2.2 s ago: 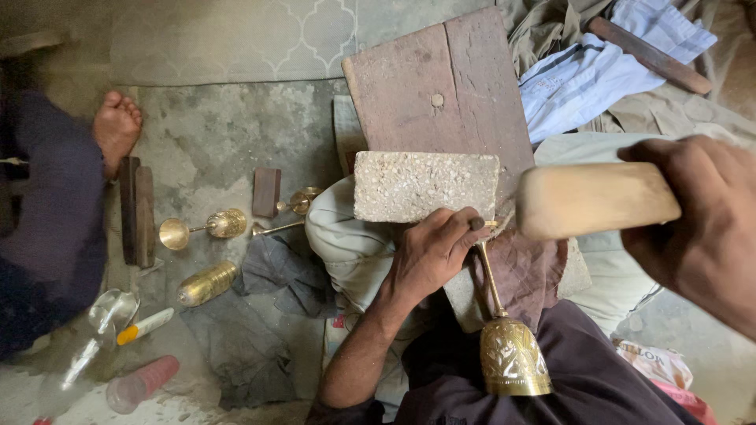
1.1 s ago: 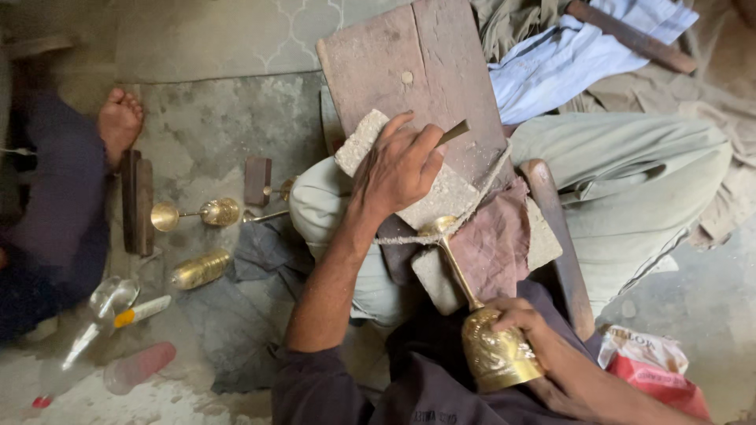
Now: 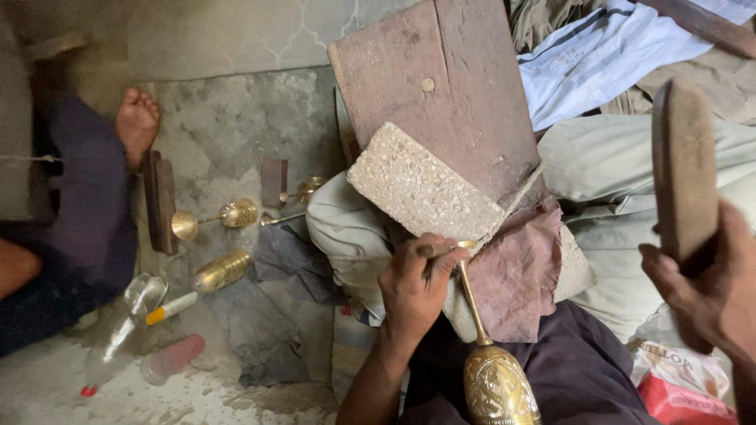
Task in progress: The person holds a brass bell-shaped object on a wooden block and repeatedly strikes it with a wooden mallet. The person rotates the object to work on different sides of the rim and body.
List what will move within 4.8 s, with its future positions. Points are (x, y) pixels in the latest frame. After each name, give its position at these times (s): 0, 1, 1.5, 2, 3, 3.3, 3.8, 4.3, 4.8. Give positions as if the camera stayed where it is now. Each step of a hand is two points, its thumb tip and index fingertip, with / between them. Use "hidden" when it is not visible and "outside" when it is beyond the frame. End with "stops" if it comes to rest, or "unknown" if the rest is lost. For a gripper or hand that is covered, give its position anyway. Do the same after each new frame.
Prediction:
wooden mallet stick: (688, 201) (543, 216) (553, 213) (554, 203) (502, 206) (550, 186) (566, 200) (548, 207) (543, 206)
small metal chisel: (428, 255) hidden hidden hidden (464, 270) (428, 251) (444, 259) stops
left hand: (460, 252)/(441, 238) (454, 257)/(453, 250) (458, 259)/(449, 244) (462, 252)/(452, 240) (451, 287)/(450, 269) (451, 260)/(433, 255) (472, 245)/(455, 236) stops
right hand: (643, 251)/(682, 209) (627, 222)/(591, 153) (642, 216)/(596, 161) (643, 206)/(596, 152) (540, 266)/(533, 209) (568, 256)/(572, 207) (667, 212)/(615, 140) (646, 200)/(572, 151) (654, 196)/(592, 143)

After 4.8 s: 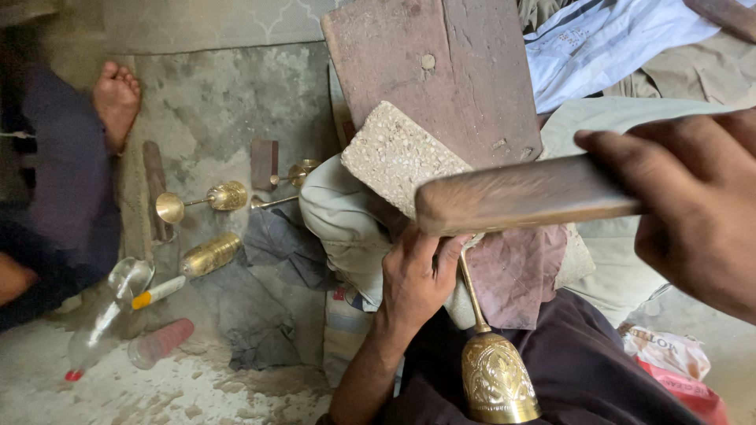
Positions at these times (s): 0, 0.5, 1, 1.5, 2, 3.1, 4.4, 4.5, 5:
wooden mallet stick: (543, 192) (551, 197) (561, 211) (561, 206) (581, 205) (506, 192) (530, 178) (518, 178) (523, 182)
small metal chisel: (436, 250) hidden hidden hidden (452, 226) hidden hidden hidden hidden
right hand: (650, 184)/(592, 128) (656, 199)/(592, 140) (674, 238)/(610, 160) (662, 225)/(613, 147) (667, 219)/(642, 160) (559, 182)/(527, 132) (597, 161)/(548, 116) (583, 161)/(548, 118) (607, 185)/(565, 139)

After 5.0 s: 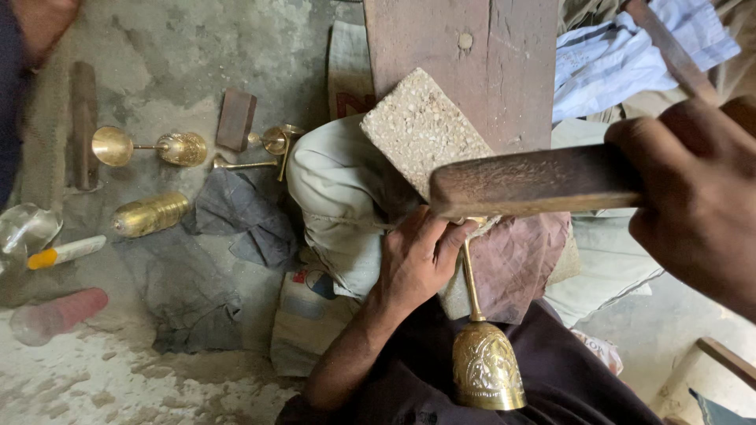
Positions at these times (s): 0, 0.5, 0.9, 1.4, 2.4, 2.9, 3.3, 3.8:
wooden mallet stick: (555, 179) (554, 188) (562, 206) (582, 205) (501, 258) (480, 244) (485, 245) (501, 228)
left hand: (469, 228)/(455, 203) (465, 230)/(457, 212) (460, 234)/(453, 215) (463, 234)/(466, 205) (459, 241)/(444, 231) stops
right hand: (635, 194)/(612, 144) (642, 205)/(616, 148) (656, 217)/(630, 161) (663, 225)/(630, 164) (609, 247)/(528, 176) (575, 249)/(502, 187) (584, 230)/(504, 171) (586, 220)/(519, 153)

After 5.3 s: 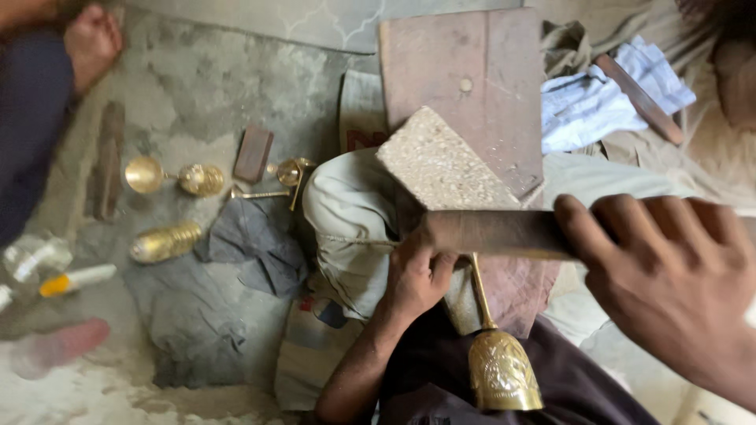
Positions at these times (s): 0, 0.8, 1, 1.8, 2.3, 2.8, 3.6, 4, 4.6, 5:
wooden mallet stick: (526, 234) (631, 238) (621, 249) (612, 230) (613, 227) (629, 224) (608, 206) (622, 198) (579, 199) (562, 206)
small metal chisel: hidden (528, 229) (529, 231) (516, 232) (516, 230) (519, 230) (490, 233) (485, 228) (479, 238) (475, 236)
left hand: (452, 249)/(446, 237) (513, 243)/(531, 216) (512, 242)/(532, 219) (509, 240)/(523, 215) (506, 243)/(515, 218) (504, 244)/(516, 219) (491, 248)/(491, 226) (490, 246)/(485, 222) (488, 246)/(481, 225) (480, 247)/(474, 227)
right hand: (606, 253)/(573, 203) (626, 267)/(650, 243) (633, 268)/(660, 238) (652, 256)/(663, 220) (650, 252)/(659, 223) (677, 249)/(672, 205) (652, 213)/(655, 174) (633, 206)/(632, 174) (645, 199)/(628, 160) (635, 203)/(611, 160)

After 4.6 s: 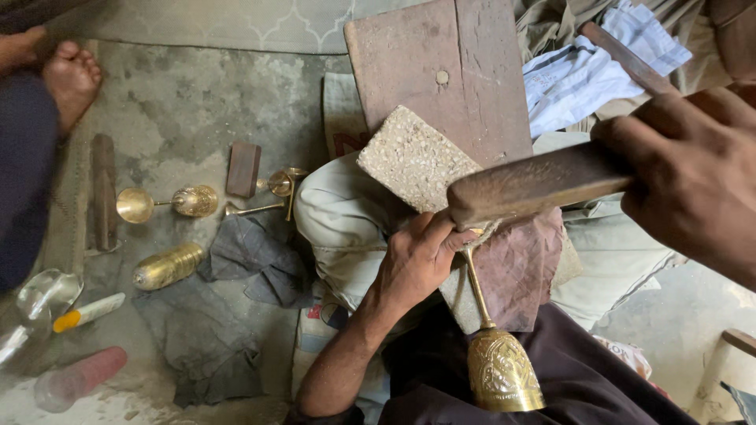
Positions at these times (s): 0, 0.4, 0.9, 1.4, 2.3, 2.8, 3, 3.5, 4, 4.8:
wooden mallet stick: (555, 179) (539, 189) (535, 180) (536, 183) (519, 339) (604, 230) (651, 194) (647, 224) (648, 208) (658, 189)
engraved brass goblet: (500, 358) (500, 358) (500, 358) (500, 358) (482, 351) (491, 354) stops
small metal chisel: (462, 230) (458, 229) (453, 228) (457, 231) (423, 248) (474, 205) (502, 214) (510, 218) (509, 215) (504, 212)
left hand: (472, 238)/(463, 217) (465, 240)/(456, 220) (457, 238)/(452, 219) (463, 242)/(453, 215) (430, 262)/(423, 235) (486, 223)/(480, 195) (496, 234)/(503, 201) (494, 235)/(506, 210) (494, 233)/(500, 210) (489, 229)/(503, 201)
right hand: (625, 172)/(600, 133) (614, 177)/(581, 136) (621, 186)/(582, 147) (613, 178)/(582, 142) (520, 391)/(499, 328) (581, 276)/(586, 231) (615, 258)/(628, 209) (629, 251)/(647, 208) (639, 240)/(664, 197) (630, 234)/(660, 187)

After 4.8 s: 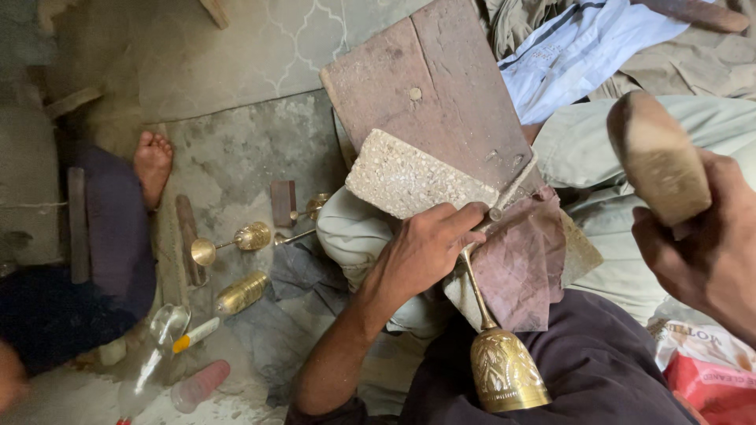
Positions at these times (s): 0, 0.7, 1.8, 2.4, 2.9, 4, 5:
wooden mallet stick: (661, 163) (606, 183) (462, 232) (453, 226) (471, 207) (476, 190) (616, 269)
small metal chisel: (488, 220) (484, 222) hidden hidden hidden hidden (395, 121)
speckled stone slab: (419, 183) (419, 183) (419, 183) (419, 183) (419, 183) (419, 183) (435, 194)
left hand: (478, 238)/(483, 210) (479, 239)/(478, 214) (451, 259)/(436, 249) (451, 261)/(443, 254) (454, 255)/(446, 254) (459, 249)/(443, 245) (396, 140)/(386, 132)
right hand: (641, 219)/(663, 161) (646, 219)/(644, 157) (554, 210)/(495, 158) (523, 196)/(492, 167) (550, 180)/(498, 145) (562, 176)/(516, 127) (606, 293)/(644, 249)

